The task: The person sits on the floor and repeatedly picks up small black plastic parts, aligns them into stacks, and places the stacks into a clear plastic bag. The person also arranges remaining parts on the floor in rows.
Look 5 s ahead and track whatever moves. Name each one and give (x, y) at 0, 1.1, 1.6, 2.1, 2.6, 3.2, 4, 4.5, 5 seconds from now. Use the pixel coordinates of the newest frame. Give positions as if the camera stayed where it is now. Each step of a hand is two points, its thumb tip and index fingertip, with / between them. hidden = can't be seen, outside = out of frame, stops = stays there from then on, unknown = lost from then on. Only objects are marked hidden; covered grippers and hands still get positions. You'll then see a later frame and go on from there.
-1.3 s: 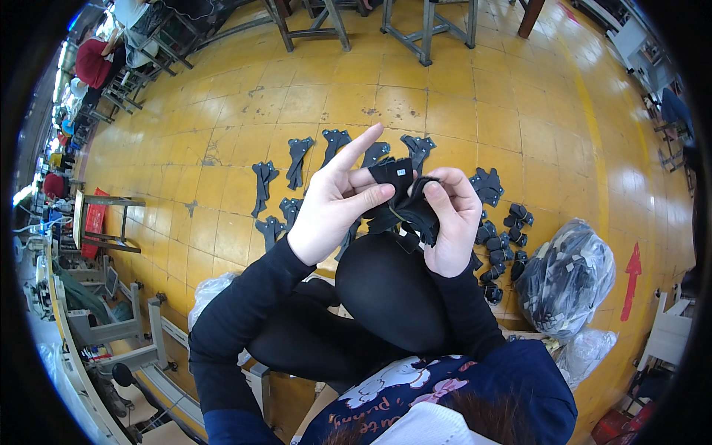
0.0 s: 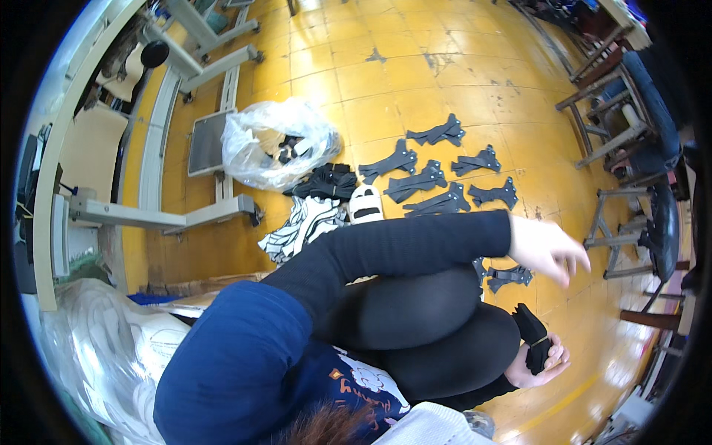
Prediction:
small bundle of black strips: (534, 336) (513, 315) (558, 358) (557, 359) (551, 355) (550, 351) (550, 356) (547, 352) (553, 359)
thick rubber-banded bundle of black strips: hidden (442, 178) (586, 325) (571, 330) (568, 323) (565, 319) (566, 324) stops
left hand: (555, 279)/(575, 264) (444, 177)/(449, 157) (587, 338)/(599, 321) (585, 323)/(587, 315) (576, 324)/(585, 314) (575, 316)/(584, 306) stops
right hand: (568, 360)/(561, 361) (560, 318)/(549, 307) (584, 344)/(590, 330) (572, 341)/(578, 342) (571, 335)/(577, 337) (571, 333)/(576, 332) (573, 339)/(577, 334) (571, 332)/(577, 331) (577, 344)/(585, 333)

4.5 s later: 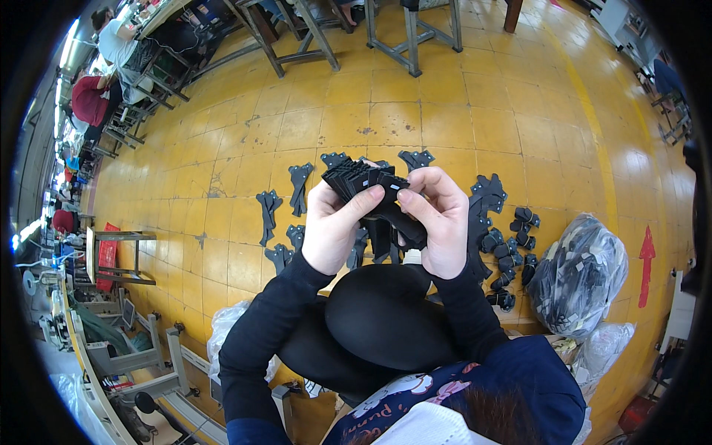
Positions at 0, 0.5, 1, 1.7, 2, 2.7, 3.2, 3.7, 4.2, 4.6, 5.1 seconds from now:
small bundle of black strips: (414, 239) (420, 238) (421, 237) (416, 234) (422, 230) (426, 232) (422, 233) (431, 224) (454, 197) (294, 271) (317, 303)
thick rubber-banded bundle of black strips: (378, 211) (380, 214) (381, 213) (385, 212) (391, 208) (396, 209) (392, 210) (400, 197) (426, 177) (269, 260) (309, 299)
left hand: (371, 191)/(375, 173) (372, 190)/(378, 170) (361, 181)/(375, 164) (379, 189)/(382, 162) (373, 182)/(383, 150) (373, 191)/(381, 153) (371, 196)/(379, 157) (408, 222)/(401, 159) (419, 227)/(414, 178) (281, 262)/(269, 264) (324, 306)/(308, 309)
right hand: (402, 196)/(408, 184) (416, 194)/(409, 174) (417, 191)/(415, 182) (418, 183)/(414, 173) (438, 175)/(425, 170) (442, 175)/(428, 168) (439, 177)/(425, 170) (446, 174)/(429, 164) (480, 158)/(464, 141) (429, 159)/(436, 138) (414, 164)/(412, 152)

